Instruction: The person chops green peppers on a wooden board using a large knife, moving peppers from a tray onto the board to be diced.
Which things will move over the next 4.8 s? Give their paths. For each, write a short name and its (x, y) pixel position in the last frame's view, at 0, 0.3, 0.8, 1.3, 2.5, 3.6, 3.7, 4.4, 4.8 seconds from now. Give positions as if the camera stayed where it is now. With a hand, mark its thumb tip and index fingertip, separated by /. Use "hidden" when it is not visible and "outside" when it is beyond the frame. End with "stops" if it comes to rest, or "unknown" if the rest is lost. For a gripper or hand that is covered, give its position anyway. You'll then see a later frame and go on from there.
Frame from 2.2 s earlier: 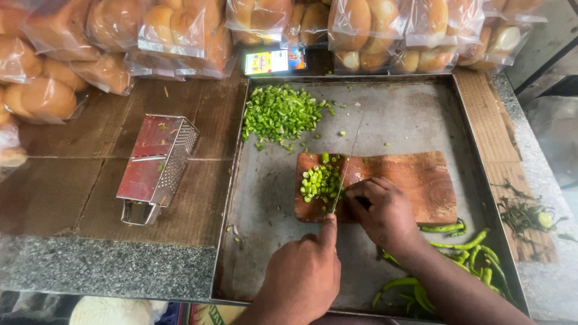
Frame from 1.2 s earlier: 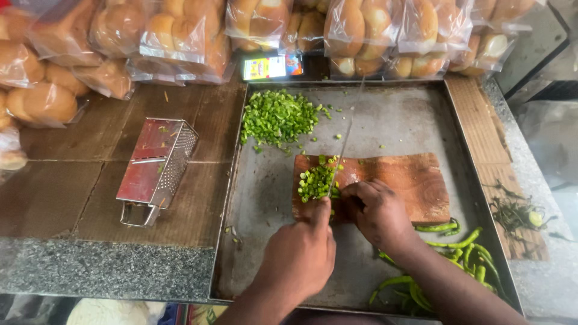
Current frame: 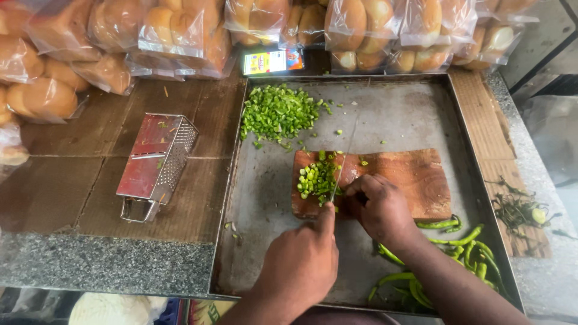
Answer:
long knife with wooden handle: (340, 177) (346, 159) (348, 164) (285, 152) (150, 175) (185, 167) (189, 167) (189, 168) (192, 171)
batch of sliced green peppers: (320, 179) (320, 177) (322, 177) (318, 183) (250, 222) (254, 227) stops
small bunch of green chili peppers: hidden hidden hidden hidden (442, 225) (442, 225) (442, 225) (445, 227) (495, 210)
left hand: (332, 245)/(325, 205) (338, 223)/(333, 189) (337, 234)/(334, 195) (281, 244)/(270, 214) (217, 260)/(187, 241) (235, 267)/(205, 244) (237, 266)/(206, 241) stops
right hand: (350, 198)/(352, 192) (354, 197)/(356, 190) (353, 198)/(359, 192) (345, 185)/(352, 164) (282, 175)/(275, 174) (401, 252)/(407, 232) (391, 253)/(403, 233) (405, 258)/(408, 234) (494, 220)/(493, 200)

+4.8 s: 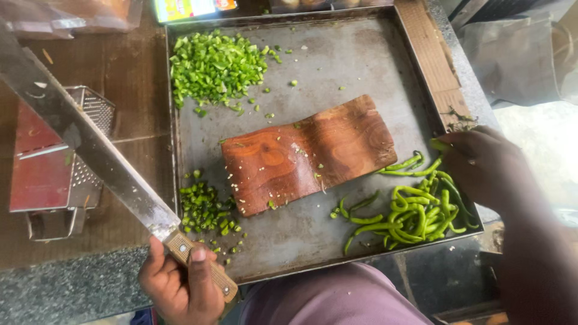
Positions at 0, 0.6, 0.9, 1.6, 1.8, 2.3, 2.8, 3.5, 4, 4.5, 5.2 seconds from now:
long knife with wooden handle: (101, 158) (109, 147) (102, 136) (118, 136) (120, 138) (116, 142) (119, 152) (134, 159) (125, 152) (119, 136) (119, 142)
bunch of green chili peppers: hidden hidden hidden hidden hidden hidden hidden hidden (418, 200) (428, 180) (273, 171)
small bunch of green chili peppers: (441, 145) (407, 134) (403, 118) (403, 118) (403, 118) (398, 125) (400, 135) stops
left hand: (199, 257)/(153, 242) (199, 251)/(160, 240) (199, 247)/(161, 238) (202, 246)/(166, 234) (202, 248)/(166, 239) (199, 247)/(160, 236) (199, 250)/(161, 239) (201, 250)/(165, 241) (200, 252)/(162, 237) (204, 250)/(163, 229) (202, 247)/(163, 228)
right hand: (443, 155)/(440, 137) (418, 138)/(410, 132) (436, 94)/(442, 93) (413, 103)/(412, 93) (411, 105)/(411, 89) (400, 132)/(398, 113) (426, 153)/(422, 141) (417, 155)/(426, 142) (419, 218)/(400, 189) (459, 198)/(435, 172) (315, 160)/(302, 142)

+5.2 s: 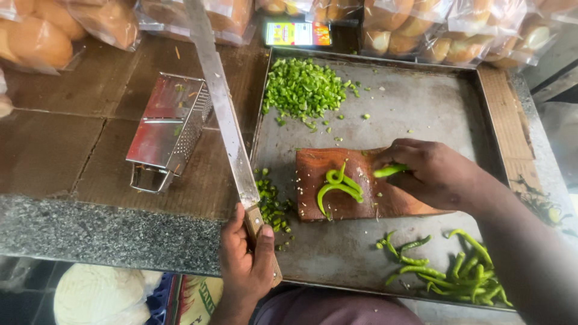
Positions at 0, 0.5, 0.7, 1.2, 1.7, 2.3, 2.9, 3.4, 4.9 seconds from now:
long knife with wooden handle: (229, 131) (237, 141) (238, 138) (239, 142) (241, 138) (242, 140) (241, 137) (261, 136) (268, 129)
bunch of green chili peppers: (343, 184) (334, 190) (334, 188) (348, 179) (347, 171) stops
thick green chili pepper: hidden hidden hidden hidden (345, 178) (349, 181) (361, 182) (341, 199) (350, 193)
left hand: (267, 234)/(242, 208) (268, 233)/(244, 207) (269, 233)/(245, 207) (269, 235)/(245, 208) (270, 234)/(247, 207) (270, 235)/(247, 207) (270, 234)/(246, 205) (301, 247)/(292, 226) (327, 211)/(309, 192)
right hand: (385, 182)/(376, 165) (361, 197)/(328, 190) (369, 190)/(327, 202) (357, 183)/(340, 165) (357, 180)/(348, 149) (361, 192)/(356, 158) (378, 188)/(368, 167) (363, 219)/(349, 191) (353, 253)/(347, 233)

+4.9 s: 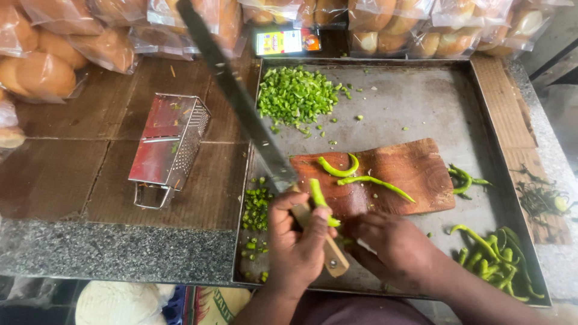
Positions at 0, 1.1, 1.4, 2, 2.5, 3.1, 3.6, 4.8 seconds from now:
long knife with wooden handle: (262, 140) (247, 173) (247, 175) (239, 176) (238, 175) (237, 170) (243, 173) (299, 197)
bunch of green chili peppers: (348, 173) (326, 176) (329, 175) (326, 180) (320, 181) (328, 177) (328, 177) (326, 182)
thick green chili pepper: (321, 200) (322, 243) (322, 243) (322, 243) (322, 243) (330, 255) (307, 215) (322, 191)
left hand: (323, 215)/(305, 197) (300, 226)/(289, 218) (299, 227)/(288, 219) (296, 228)/(285, 218) (296, 227)/(284, 216) (293, 224)/(283, 216) (295, 227)/(284, 218) (299, 267)/(286, 219)
right hand: (353, 255)/(346, 236) (325, 188)/(333, 173) (334, 188)/(333, 165) (345, 194)/(350, 188) (325, 192)/(322, 176) (356, 255)/(335, 244) (337, 207)/(329, 189) (333, 197)/(328, 186)

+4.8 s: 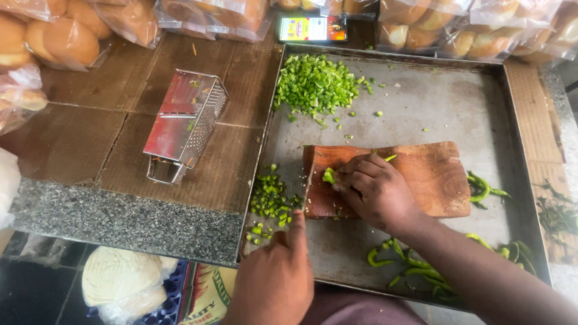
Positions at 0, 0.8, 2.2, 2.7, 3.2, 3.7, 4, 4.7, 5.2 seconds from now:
long knife with wooden handle: (307, 188) (330, 175) (339, 175) (345, 153) (341, 185) (348, 174) (346, 180) (340, 191) (349, 182)
thick green chili pepper: (331, 179) (359, 189) hidden hidden hidden hidden hidden hidden hidden
left hand: (300, 257)/(293, 208) (323, 248)/(315, 203) (335, 244)/(325, 201) (336, 219)/(330, 180) (326, 260)/(322, 215) (339, 246)/(332, 204) (335, 256)/(330, 210) (331, 266)/(323, 217) (337, 258)/(331, 212)
right hand: (342, 191)/(338, 179) (346, 193)/(343, 182) (350, 195)/(350, 184) (354, 197)/(350, 185) (353, 193)/(353, 183) (358, 197)/(355, 186) (358, 194)/(357, 186) (362, 195)/(358, 185) (362, 198)/(360, 188)

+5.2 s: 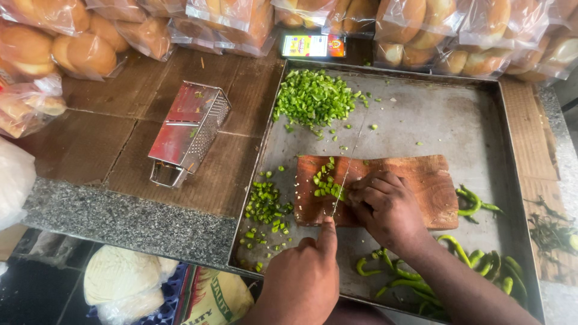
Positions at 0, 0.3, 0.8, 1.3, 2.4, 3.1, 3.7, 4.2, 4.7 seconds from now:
long knife with wooden handle: (341, 190) (343, 186) (333, 187) (333, 194) (341, 183) (339, 197) (343, 197) (346, 185) (346, 171)
left hand: (327, 262)/(324, 218) (326, 258)/(326, 219) (322, 255)/(318, 214) (321, 262)/(317, 219) (324, 250)/(325, 209) (322, 267)/(322, 223) (323, 266)/(325, 223) (335, 253)/(329, 211) (339, 228)/(334, 195)

